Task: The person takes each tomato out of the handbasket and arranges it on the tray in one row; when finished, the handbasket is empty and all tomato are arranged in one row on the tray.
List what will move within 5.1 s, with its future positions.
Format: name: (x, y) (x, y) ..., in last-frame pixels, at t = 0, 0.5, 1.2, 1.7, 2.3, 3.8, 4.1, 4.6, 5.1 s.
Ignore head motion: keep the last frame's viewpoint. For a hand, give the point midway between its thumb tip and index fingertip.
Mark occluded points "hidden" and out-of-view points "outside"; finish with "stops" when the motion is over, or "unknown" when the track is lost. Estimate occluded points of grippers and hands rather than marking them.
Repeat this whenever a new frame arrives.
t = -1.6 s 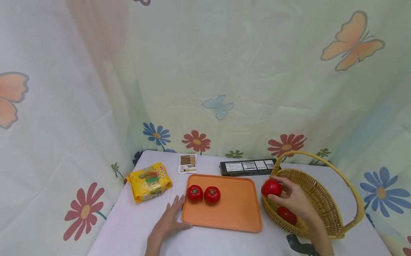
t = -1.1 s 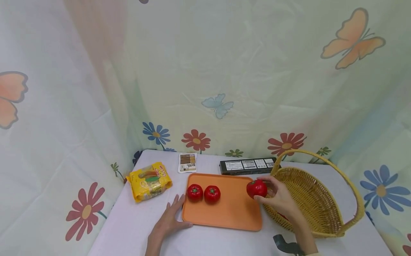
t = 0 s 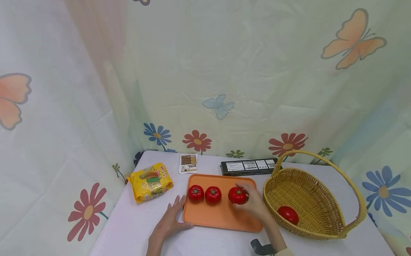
red tomato: (288, 215) (288, 215) (288, 215) (288, 215) (288, 215) (288, 215) (289, 217) (282, 208) (286, 201)
right hand: (243, 194) (238, 196) (236, 197) (236, 197) (236, 197) (283, 197) (286, 201) (291, 190) (286, 192)

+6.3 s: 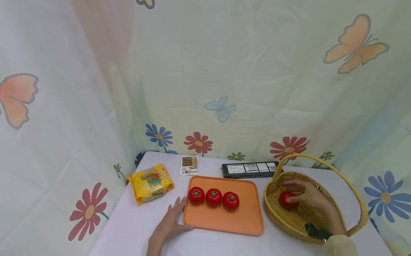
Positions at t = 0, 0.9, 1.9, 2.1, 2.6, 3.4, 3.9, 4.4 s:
red tomato: (288, 201) (288, 199) (286, 198) (285, 194) (281, 194) (266, 194) (259, 196) (253, 197)
right hand: (292, 192) (292, 197) (291, 196) (291, 193) (285, 192) (271, 191) (264, 193) (258, 194)

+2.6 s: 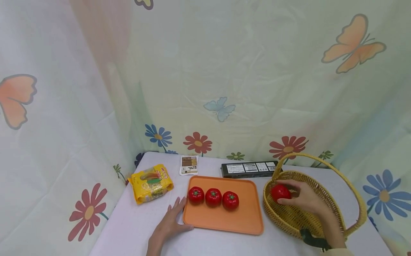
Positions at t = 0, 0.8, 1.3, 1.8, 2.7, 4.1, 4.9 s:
red tomato: (281, 193) (265, 193) (258, 195) (252, 196) (250, 198) (248, 201) (248, 201)
right hand: (285, 192) (271, 190) (263, 192) (258, 193) (254, 197) stops

